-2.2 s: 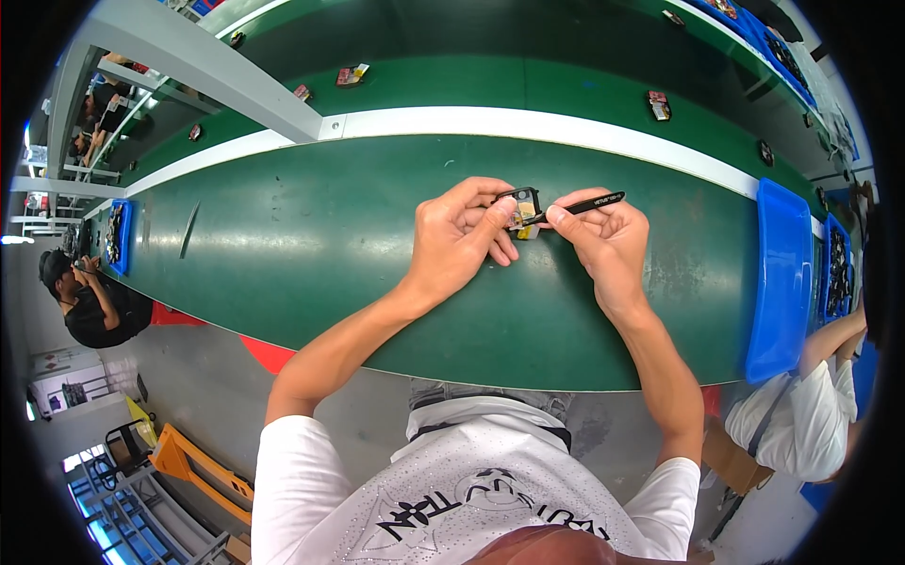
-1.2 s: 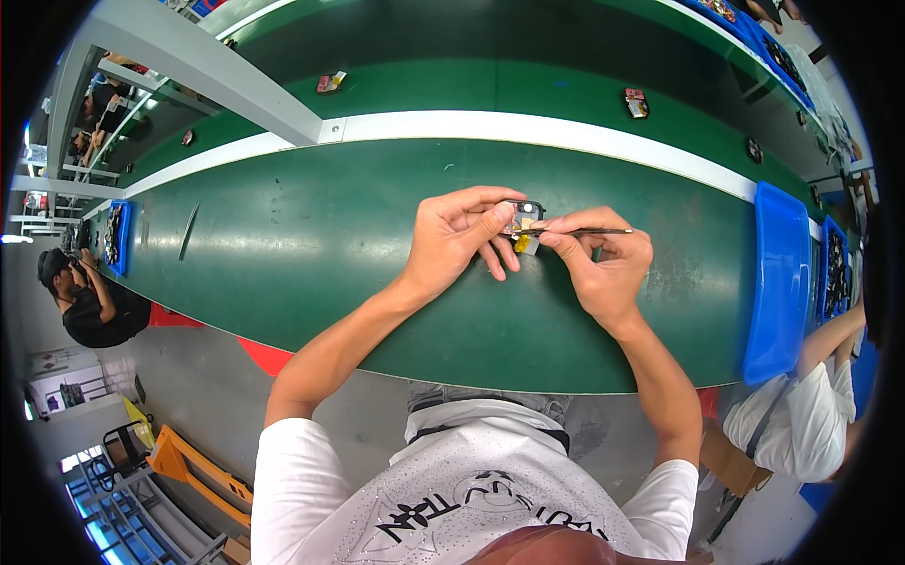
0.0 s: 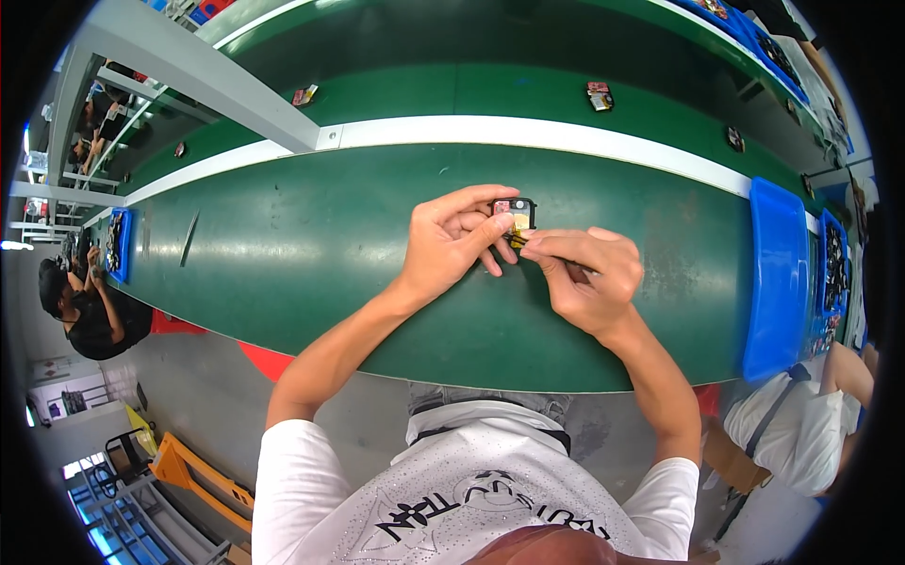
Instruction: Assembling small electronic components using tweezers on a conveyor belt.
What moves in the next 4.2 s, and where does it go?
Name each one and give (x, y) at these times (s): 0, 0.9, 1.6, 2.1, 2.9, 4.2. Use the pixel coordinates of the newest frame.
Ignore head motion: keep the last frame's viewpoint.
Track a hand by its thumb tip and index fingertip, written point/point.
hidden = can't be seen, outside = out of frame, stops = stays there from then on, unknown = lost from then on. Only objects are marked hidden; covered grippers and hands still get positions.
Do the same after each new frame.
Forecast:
black tweezers: (563, 257) (569, 236) (573, 247) (569, 259) (578, 233) (559, 225)
black watch case with battery: (513, 219) (407, 52) (412, 86) stops
black watch case with battery: (600, 96) (600, 96) (592, 122) (589, 226) (534, 253) (511, 224)
left hand: (505, 215)/(515, 192) (405, 55)/(385, 53) (559, 95)/(551, 90) (540, 182)/(532, 172) (521, 232)/(520, 229) (502, 216)/(499, 208)
right hand: (534, 244)/(537, 246) (551, 229)/(563, 226) (557, 241)/(568, 238) (549, 258)/(559, 253) (558, 238)/(563, 227) (542, 228)/(543, 221)

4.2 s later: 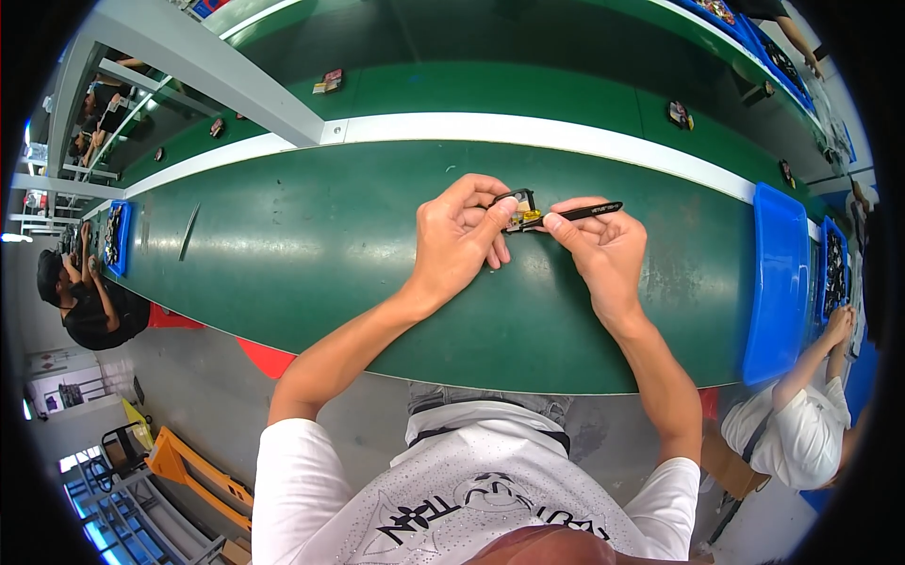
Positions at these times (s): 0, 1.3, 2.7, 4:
black tweezers: (571, 215) (565, 216) (544, 245) (525, 221)
black watch case with battery: (519, 210) (510, 211) (491, 202) (387, 86)
black watch case with battery: (680, 114) (680, 114) (680, 114) (566, 92)
left hand: (510, 204)/(507, 195) (500, 198)/(517, 193) (493, 207)/(502, 186) (570, 80)/(570, 72)
right hand: (553, 217)/(555, 210) (538, 217)/(544, 211) (516, 231)/(519, 233) (511, 218)/(519, 215)

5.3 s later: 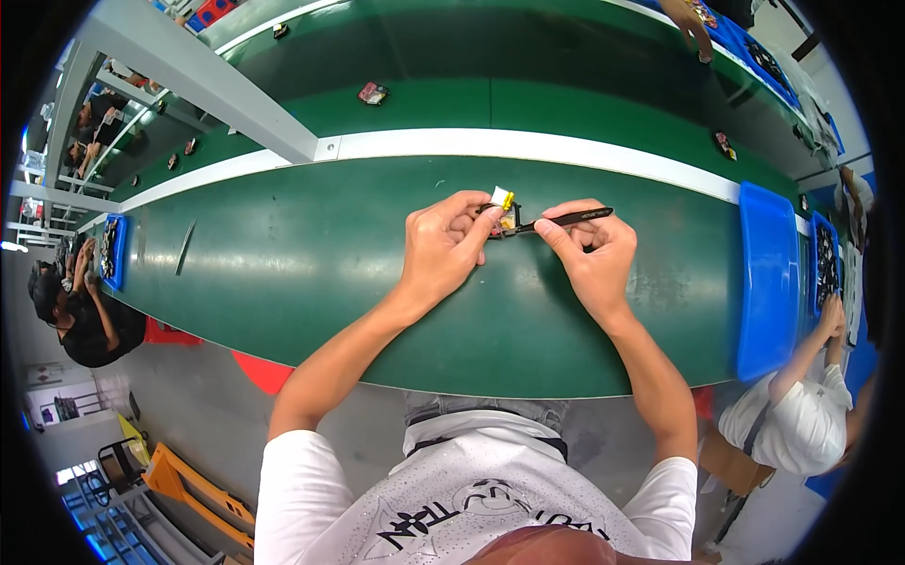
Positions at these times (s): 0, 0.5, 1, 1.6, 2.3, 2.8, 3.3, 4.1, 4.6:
black tweezers: (563, 220) (556, 218) (555, 215) (554, 226) (547, 228) (545, 228) (541, 226) (532, 256) (516, 263)
left hand: (495, 212)/(495, 203) (493, 214)/(492, 204) (492, 213)/(494, 202) (487, 209)/(494, 200) (483, 210)/(487, 204) (482, 213)/(488, 196) (477, 210)/(483, 192) (482, 216)/(482, 197) (477, 223)/(473, 205)
right hand: (542, 223)/(549, 217) (538, 219)/(543, 213) (536, 220)/(541, 213) (529, 226)/(536, 221) (522, 229)/(530, 223) (521, 228)/(528, 228) (516, 226)/(523, 223) (508, 242)/(504, 244) (505, 252)/(495, 252)

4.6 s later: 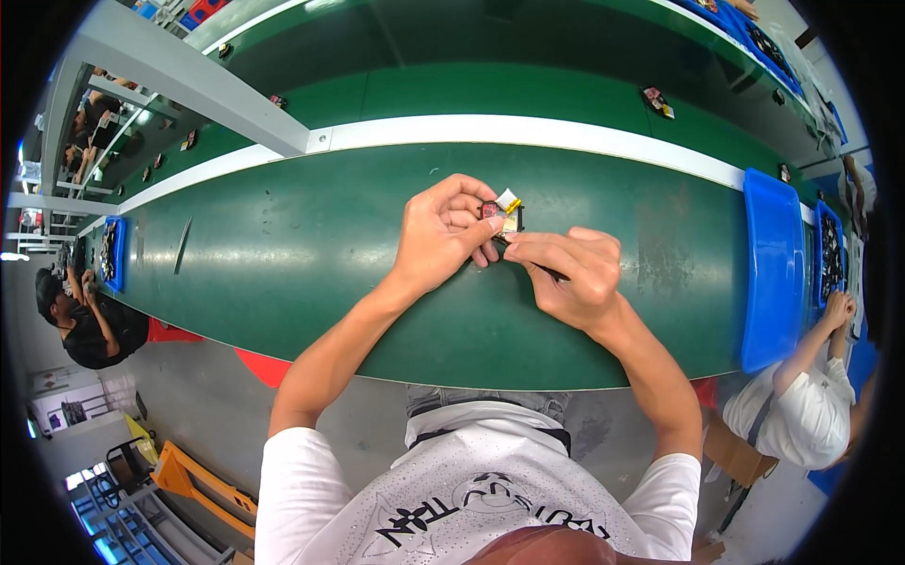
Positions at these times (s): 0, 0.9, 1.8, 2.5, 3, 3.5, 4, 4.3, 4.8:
black tweezers: (540, 264) (532, 237) (533, 225) (551, 216) (550, 214) stops
black watch case with battery: (502, 218) (377, 92) stops
black watch case with battery: (658, 102) (658, 102) (544, 165) (491, 219) (493, 219) (494, 215) stops
left hand: (497, 220)/(492, 200) (560, 65)/(552, 59) (522, 145)/(514, 146) (487, 210)/(480, 209) (489, 214)/(484, 209) (486, 210)/(485, 205) (485, 209)/(483, 203) stops
right hand: (528, 251)/(519, 254) (517, 231)/(527, 229) (516, 233)/(524, 223) (530, 220)/(539, 211) (528, 219)/(536, 211) stops

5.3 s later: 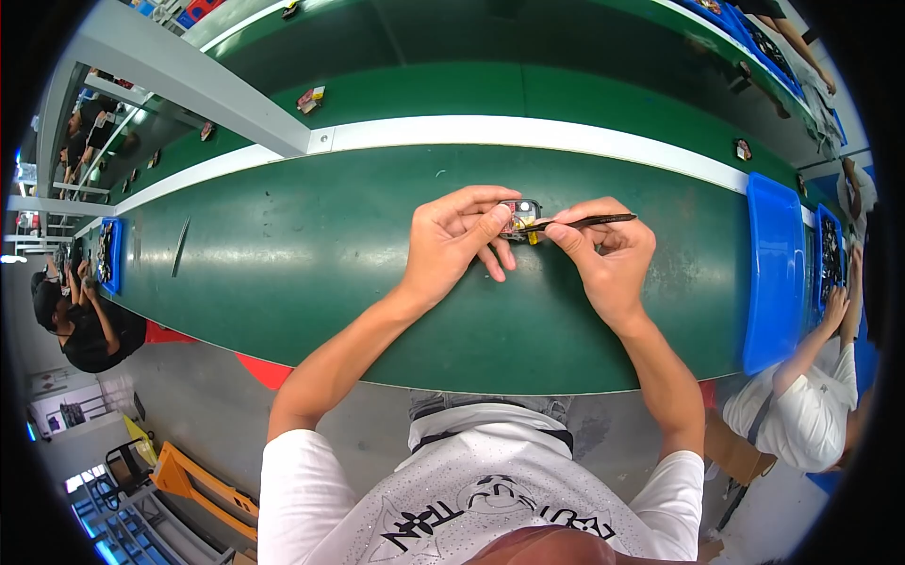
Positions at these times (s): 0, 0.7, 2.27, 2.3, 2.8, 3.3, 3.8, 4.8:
black tweezers: (578, 223) (576, 232) (567, 243) (567, 244) (560, 254) (554, 263) (541, 255) (540, 236)
black watch case with battery: (522, 219) (516, 218) (512, 219) (512, 219) (511, 218) (508, 221) (503, 219) (380, 74)
left hand: (503, 209)/(515, 198) (502, 208)/(513, 194) (498, 210)/(507, 196) (498, 210)/(507, 196) (505, 216)/(512, 200) (505, 217)/(509, 201) (499, 212)/(503, 201) (664, 105)/(676, 102)
right hand: (550, 226)/(559, 216) (545, 231)/(552, 226) (534, 241)/(542, 233) (534, 241)/(542, 234) (532, 245)/(534, 246) (530, 249)/(531, 249) (526, 244)/(524, 245) (523, 232)/(534, 228)

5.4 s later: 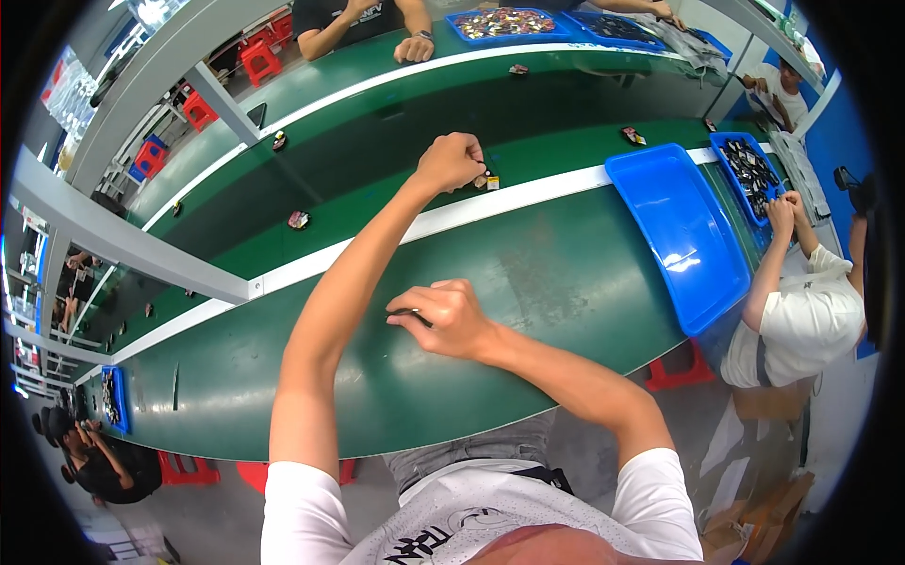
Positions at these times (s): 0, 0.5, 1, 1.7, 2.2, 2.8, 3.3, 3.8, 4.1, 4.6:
black tweezers: (409, 314) (417, 302) (435, 285) (435, 282) (434, 280) (436, 282) (435, 288) (433, 290) (433, 291) (430, 299)
black watch case with battery: (484, 179) (354, 280) (325, 306) stops
left hand: (476, 166)/(474, 164) (376, 271)/(377, 267) (382, 300)/(382, 295) (386, 304)/(384, 292) (387, 301)/(384, 290) (382, 297)/(390, 288) (378, 297)/(390, 288) stops
right hand: (397, 318)/(401, 311) (405, 313)/(411, 304) (418, 295)/(422, 287) (420, 290)/(422, 283) (419, 290)/(421, 284) (421, 290)/(423, 281) (416, 299)/(419, 291) (414, 300)/(418, 292) (414, 301)/(418, 293) (413, 308)/(415, 298)

